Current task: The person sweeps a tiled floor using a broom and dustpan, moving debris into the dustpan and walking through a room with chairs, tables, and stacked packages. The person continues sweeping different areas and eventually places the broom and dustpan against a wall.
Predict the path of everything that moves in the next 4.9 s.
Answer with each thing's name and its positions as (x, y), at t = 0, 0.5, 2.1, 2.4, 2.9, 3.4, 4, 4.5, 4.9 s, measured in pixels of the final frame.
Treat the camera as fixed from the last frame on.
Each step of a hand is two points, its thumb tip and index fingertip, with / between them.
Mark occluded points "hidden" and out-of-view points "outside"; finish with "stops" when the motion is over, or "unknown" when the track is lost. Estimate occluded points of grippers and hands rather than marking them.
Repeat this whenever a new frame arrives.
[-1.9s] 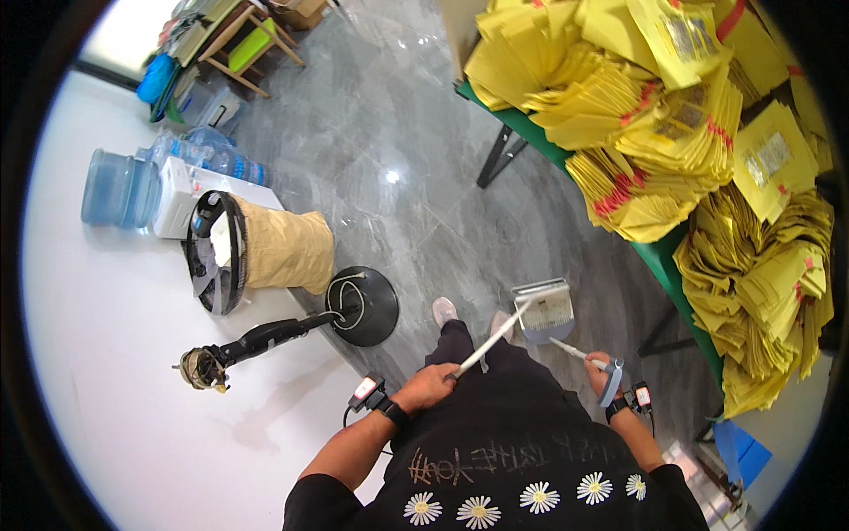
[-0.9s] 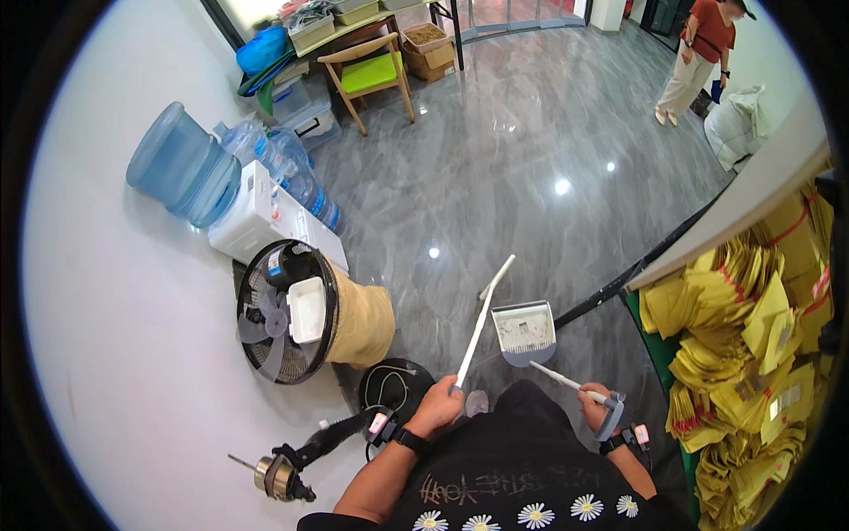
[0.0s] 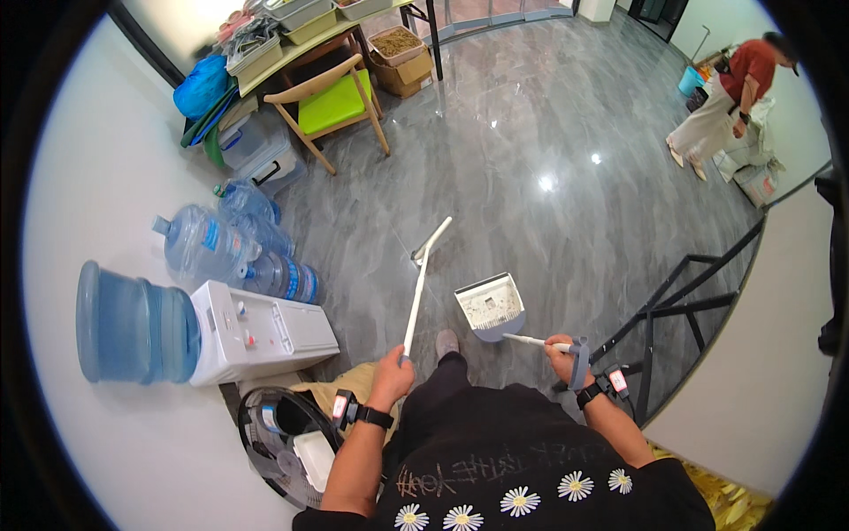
white broom with grey grip: (418, 292) (408, 181) (334, 164) (276, 181) (356, 178) (351, 123) (458, 135) (414, 55) (397, 42)
white and grey long-handled dustpan: (494, 309) (479, 196) (447, 184) (428, 178) (428, 174) (442, 162) (482, 149) (494, 117) (483, 88)
left hand: (406, 362)/(403, 349) (398, 226)/(394, 221) (317, 202)/(320, 206) (284, 205)/(285, 207) (327, 215)/(335, 216) (340, 154)/(342, 157) (415, 152)/(422, 154) (398, 71)/(398, 76) (392, 57)/(392, 60)
right hand: (549, 347)/(547, 346) (522, 221)/(521, 219) (499, 194)/(500, 194) (476, 190)/(477, 189) (471, 186)/(472, 186) (483, 182)/(483, 183) (520, 170)/(520, 171) (528, 141)/(529, 142) (509, 101)/(509, 101)

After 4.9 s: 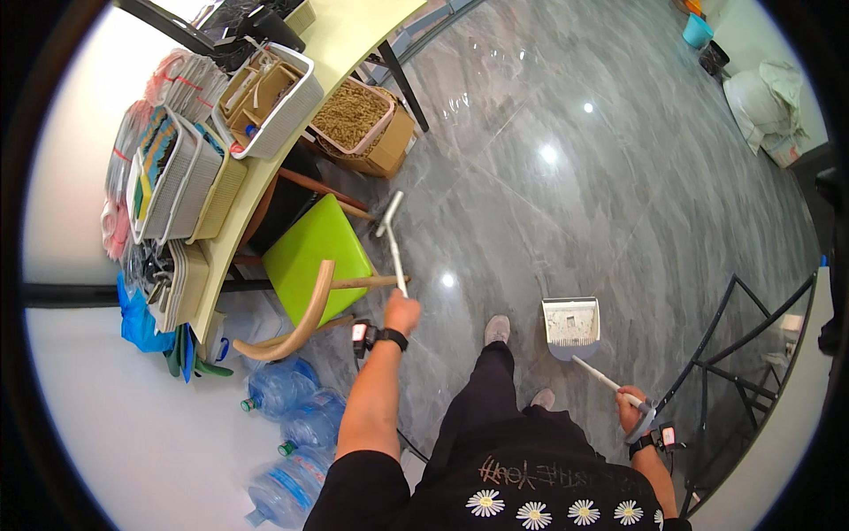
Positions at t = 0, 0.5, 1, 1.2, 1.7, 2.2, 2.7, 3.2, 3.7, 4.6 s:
white broom with grey grip: (394, 247) (481, 275) (531, 274) (570, 329) (569, 229) (597, 289) (587, 169) (572, 74) (587, 1) outside
white and grey long-handled dustpan: (572, 328) (569, 315) (586, 303) (595, 305) (601, 295) (603, 294) (648, 221) (646, 122) (642, 54) outside
left hand: (409, 305)/(408, 299) (437, 345)/(438, 335) (489, 352)/(488, 336) (515, 372)/(520, 356) (544, 297)/(537, 286) (542, 329)/(547, 317) (569, 220)/(559, 217) (566, 105)/(558, 111) (573, 8)/(572, 16) outside
right hand: (620, 397)/(620, 394) (612, 379)/(612, 377) (619, 370)/(620, 365) (626, 370)/(627, 365) (630, 363)/(630, 359) (643, 354)/(643, 352) (690, 286)/(690, 282) (702, 173)/(701, 172) (696, 88)/(695, 90) (697, 6)/(696, 9)

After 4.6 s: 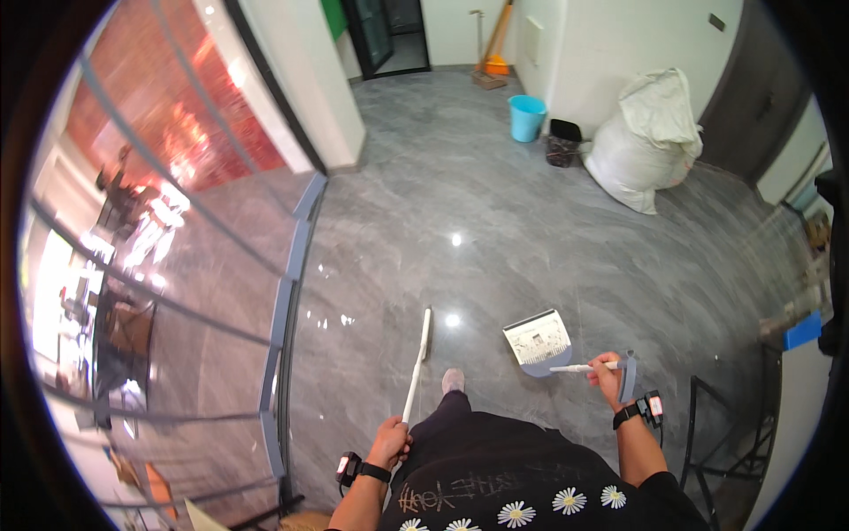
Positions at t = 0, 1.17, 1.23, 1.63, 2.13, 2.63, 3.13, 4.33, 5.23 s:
white broom with grey grip: (418, 366) (456, 122) (456, 118) (466, 82) (485, 67) (479, 64) (468, 64) (468, 67) (485, 38)
white and grey long-handled dustpan: (539, 344) (549, 71) (548, 66) (551, 41) (558, 35) (550, 45) (543, 51) (539, 48) (533, 33)
left hand: (404, 426)/(410, 423) (439, 138)/(440, 144) (438, 132)/(440, 137) (447, 89)/(448, 94) (468, 70)/(468, 76) (460, 64)/(459, 70) (450, 65)/(450, 72) (452, 69)/(452, 76) (454, 39)/(460, 41)
right hand: (595, 361)/(594, 365) (586, 71)/(586, 81) (584, 66)/(584, 75) (569, 41)/(572, 48) (547, 50)/(550, 52) (533, 63)/(533, 64) (526, 71)/(526, 72) (527, 67)/(527, 66) (530, 44)/(534, 46)

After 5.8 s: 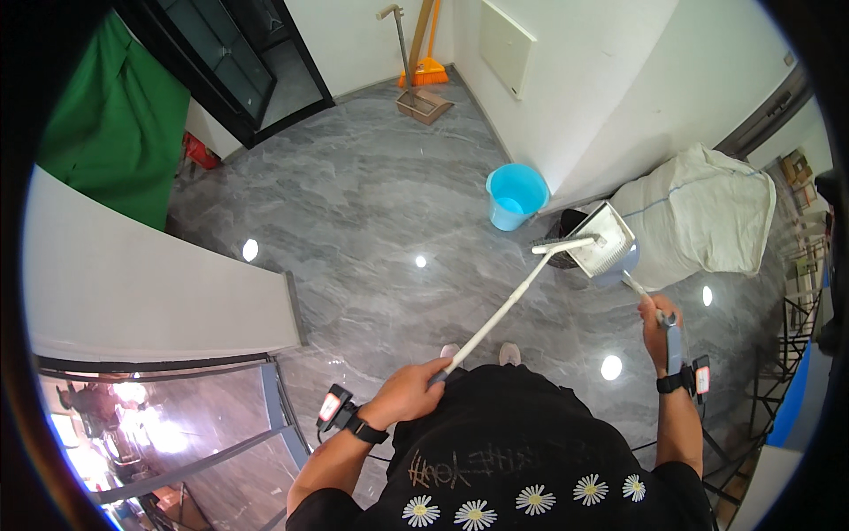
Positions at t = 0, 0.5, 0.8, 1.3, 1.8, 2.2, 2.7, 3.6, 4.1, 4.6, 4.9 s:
white broom with grey grip: (504, 308) (404, 243) (377, 185) (374, 121) (383, 87) (392, 74) (408, 61) (407, 31) (431, 6) outside outside
white and grey long-handled dustpan: (602, 244) (477, 242) (424, 203) (433, 133) (440, 107) (438, 93) (439, 91) (444, 80) (460, 66) (496, 39) (501, 28)
left hand: (440, 385)/(448, 359) (350, 339)/(356, 318) (346, 264)/(349, 253) (354, 166)/(354, 168) (362, 117)/(363, 120) (346, 88)/(352, 93) (381, 81)/(383, 86) (365, 45)/(372, 46) (394, 14)/(396, 14) outside outside
right hand: (647, 298)/(645, 312) (592, 252)/(585, 272) (517, 201)/(513, 219) (472, 126)/(470, 140) (455, 103)/(455, 113) (451, 89)/(451, 96) (449, 92)/(448, 100) (451, 81)/(451, 87) (450, 63)/(450, 66) (484, 32)/(485, 34) (491, 23)/(491, 24)

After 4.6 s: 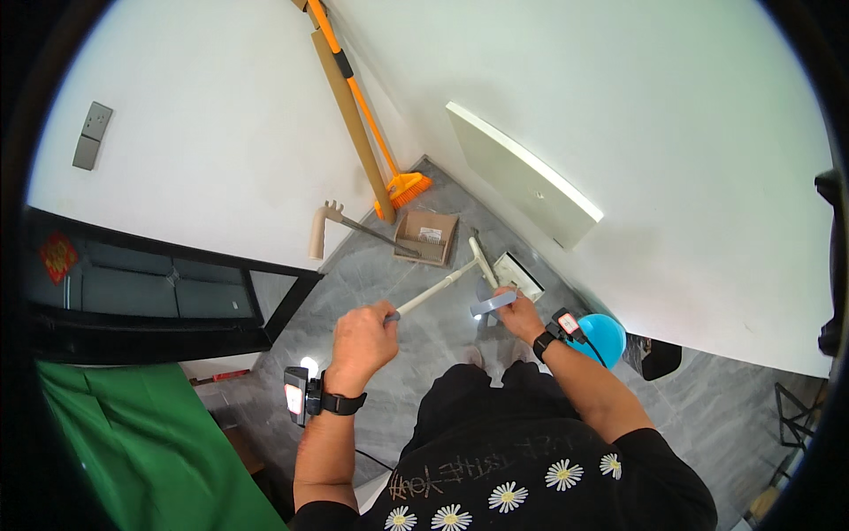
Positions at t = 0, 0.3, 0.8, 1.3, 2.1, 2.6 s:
white broom with grey grip: (440, 284) (413, 174) (331, 116) (337, 121) (370, 92) (370, 92)
white and grey long-handled dustpan: (512, 281) (507, 229) (472, 208) (457, 189) (461, 185) (476, 188)
left hand: (391, 321)/(389, 315) (361, 220)/(357, 216) (301, 134)/(302, 130) (318, 114)/(320, 110) (335, 115)/(341, 111) (339, 120)/(349, 115)
right hand: (495, 301)/(496, 296) (491, 250)/(490, 245) (461, 228)/(462, 223) (443, 218)/(443, 205) (450, 221)/(459, 212) (480, 257)/(488, 256)

